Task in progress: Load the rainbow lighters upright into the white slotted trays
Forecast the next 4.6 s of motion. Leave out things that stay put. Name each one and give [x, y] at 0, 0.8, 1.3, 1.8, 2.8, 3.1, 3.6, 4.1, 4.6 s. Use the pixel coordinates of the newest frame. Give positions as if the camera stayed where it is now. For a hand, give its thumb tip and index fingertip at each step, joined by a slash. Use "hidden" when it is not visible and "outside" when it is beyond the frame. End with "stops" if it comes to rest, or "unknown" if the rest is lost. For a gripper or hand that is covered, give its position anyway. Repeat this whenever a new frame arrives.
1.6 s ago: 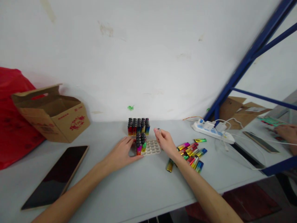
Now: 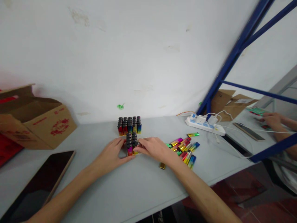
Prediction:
silver and gold lighter: [138, 147] [134, 152] stops
green and gold lighter: [193, 134] [193, 134] [193, 134] [191, 133] [147, 127] [150, 130] [147, 129] [142, 139] [140, 142]
magenta and gold lighter: [176, 142] [171, 136] [167, 132] [164, 131] stops
blue and gold lighter: [194, 147] [196, 142] [187, 135] [182, 138] stops
left hand: [135, 155]/[131, 142] [134, 155]/[130, 139] [134, 154]/[130, 139] [134, 154]/[130, 140] [134, 157]/[131, 143] [134, 158]/[131, 147] [133, 160]/[131, 148] stops
right hand: [132, 153]/[140, 150] [172, 155]/[170, 141] [161, 147]/[161, 133] [192, 133]/[188, 130] [143, 126]/[144, 131] [142, 128]/[150, 138] [142, 129]/[146, 137] [137, 139]/[145, 143] [137, 146]/[142, 144]

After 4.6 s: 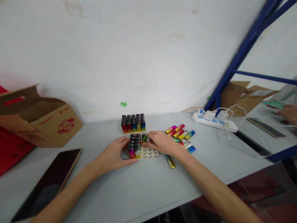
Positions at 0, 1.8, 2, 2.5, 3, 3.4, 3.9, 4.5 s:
red and gold lighter: hidden [160, 127] [159, 129] [149, 135] [145, 140] stops
magenta and gold lighter: [171, 129] [171, 129] [171, 129] [171, 129] [171, 129] [169, 128] [168, 127] [168, 122]
right hand: [142, 143]/[147, 142] [152, 123]/[159, 133] [151, 127]/[157, 135] [145, 135]/[149, 139] [142, 144]/[146, 144] [158, 126]/[160, 130] [167, 120]/[165, 118] [167, 124]/[166, 117]

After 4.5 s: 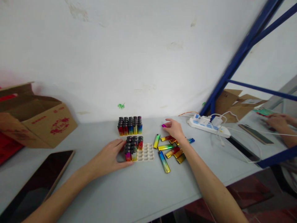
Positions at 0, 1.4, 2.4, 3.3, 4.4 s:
magenta and gold lighter: [165, 126] hidden [149, 145] [141, 146] [141, 146]
red and gold lighter: hidden hidden hidden [166, 139] [156, 130]

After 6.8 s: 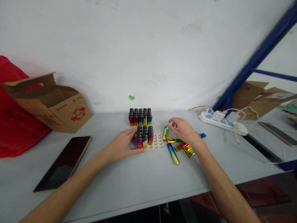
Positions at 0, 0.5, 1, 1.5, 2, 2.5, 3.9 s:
green and gold lighter: [166, 133] [164, 125] [166, 123] [166, 125] [155, 137] [151, 141] [149, 144]
right hand: [165, 125]/[168, 124] [162, 126]/[160, 124] [159, 120]/[164, 131] [157, 122]/[162, 131] [152, 135]/[152, 136] [150, 144]/[150, 137] [197, 131]/[194, 129]

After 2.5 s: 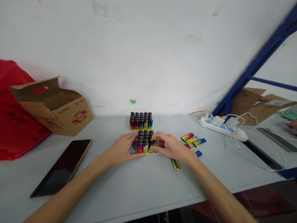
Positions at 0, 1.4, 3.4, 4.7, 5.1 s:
blue and gold lighter: [200, 142] [200, 142] [166, 127] [155, 137] [155, 137]
right hand: [151, 148]/[150, 142] [197, 136]/[195, 133] [159, 126]/[159, 131] [191, 127]/[194, 129] [188, 134]/[190, 131]

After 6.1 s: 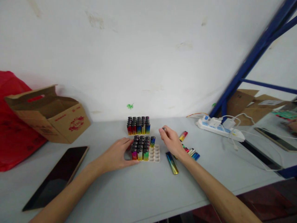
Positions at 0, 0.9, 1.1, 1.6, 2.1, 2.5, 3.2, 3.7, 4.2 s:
silver and gold lighter: [165, 130] [160, 140] [158, 144] [153, 143] stops
green and gold lighter: [176, 148] [176, 148] [176, 148] [176, 148] [176, 148] [174, 143] [169, 129] [168, 134] [164, 134]
right hand: [159, 129]/[164, 138] [157, 133]/[163, 141] [153, 138]/[164, 145] [149, 147]/[157, 148] [177, 132]/[177, 133] [177, 145]/[176, 142] [167, 124]/[165, 126] [159, 131]/[168, 142] [157, 134]/[159, 139]

